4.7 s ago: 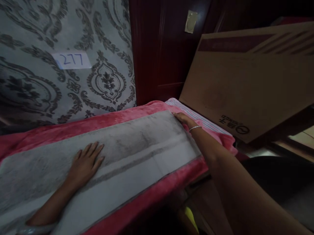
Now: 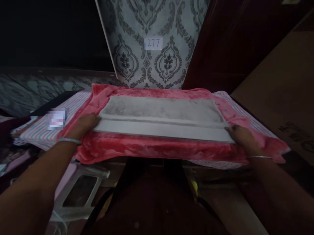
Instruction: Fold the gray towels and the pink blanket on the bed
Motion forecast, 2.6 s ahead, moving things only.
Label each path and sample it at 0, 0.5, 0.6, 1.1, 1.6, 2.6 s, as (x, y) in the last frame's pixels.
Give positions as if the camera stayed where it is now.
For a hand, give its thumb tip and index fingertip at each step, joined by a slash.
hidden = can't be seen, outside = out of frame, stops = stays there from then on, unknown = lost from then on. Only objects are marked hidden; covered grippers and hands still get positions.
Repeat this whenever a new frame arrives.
left hand: (99, 118)/(94, 119) (100, 121)/(95, 121) (107, 119)/(104, 117) (139, 124)/(142, 116) (124, 110)/(121, 105) (128, 103)/(125, 98)
right hand: (227, 127)/(232, 131) (226, 128)/(232, 132) (219, 126)/(223, 125) (175, 128)/(173, 121) (174, 128)/(173, 121) (196, 107)/(198, 103)

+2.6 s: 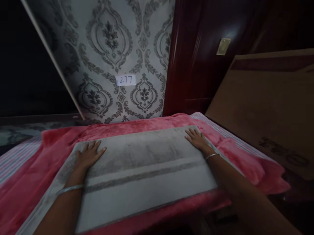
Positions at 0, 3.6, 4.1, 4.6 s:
gray towel: (142, 167) (156, 174) (187, 175) hidden
left hand: (103, 149)/(99, 142) (68, 179)/(68, 170) (146, 160)/(147, 155) (105, 160)/(106, 152)
right hand: (185, 136)/(185, 131) (187, 160)/(184, 153) (148, 152)/(144, 155) unknown

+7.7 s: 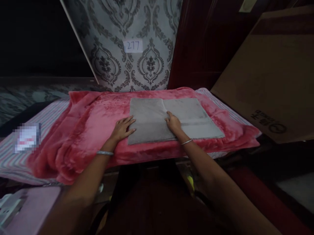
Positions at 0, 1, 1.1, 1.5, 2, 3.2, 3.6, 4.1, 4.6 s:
left hand: (135, 129)/(135, 120) (135, 128)/(135, 120) (134, 129)/(135, 120) (140, 123)/(143, 118) (159, 111)/(161, 107) (161, 101)/(160, 101) (161, 101)/(161, 103) (161, 98)/(162, 96) (162, 108)/(162, 104)
right hand: (166, 119)/(167, 112) (166, 123)/(168, 115) (166, 123)/(168, 115) (154, 131)/(151, 122) (152, 133)/(150, 124) (152, 134)/(150, 124) (152, 134)/(150, 124) (153, 131)/(151, 122) (173, 122)/(169, 118)

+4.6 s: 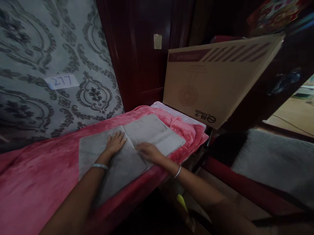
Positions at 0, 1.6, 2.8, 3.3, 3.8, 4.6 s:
gray towel: (133, 149) (115, 160) (118, 155) (117, 155) (116, 157) (118, 159)
left hand: (125, 139)/(124, 134) (111, 148)/(110, 141) unknown
right hand: (139, 153)/(134, 149) (120, 164)/(114, 161) (145, 153)/(143, 144) (133, 170)/(129, 158) (119, 177)/(114, 165) (114, 187)/(109, 172)

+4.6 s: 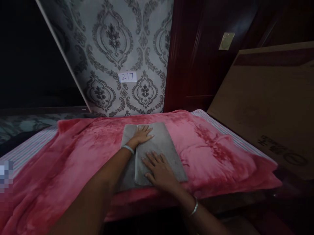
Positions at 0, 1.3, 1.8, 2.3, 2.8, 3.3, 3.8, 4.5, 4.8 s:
left hand: (153, 136)/(152, 129) (164, 132)/(164, 126) (161, 128)/(162, 124) (151, 137)/(151, 129) (151, 136)/(151, 129) (145, 131)/(145, 125) (141, 126)/(139, 128) stops
right hand: (143, 176)/(141, 160) (151, 174)/(148, 157) (153, 173)/(149, 158) (139, 176)/(135, 162) (140, 193)/(130, 181) (135, 190)/(130, 178) (135, 184)/(130, 179) (134, 183)/(132, 188) (130, 187)/(128, 183)

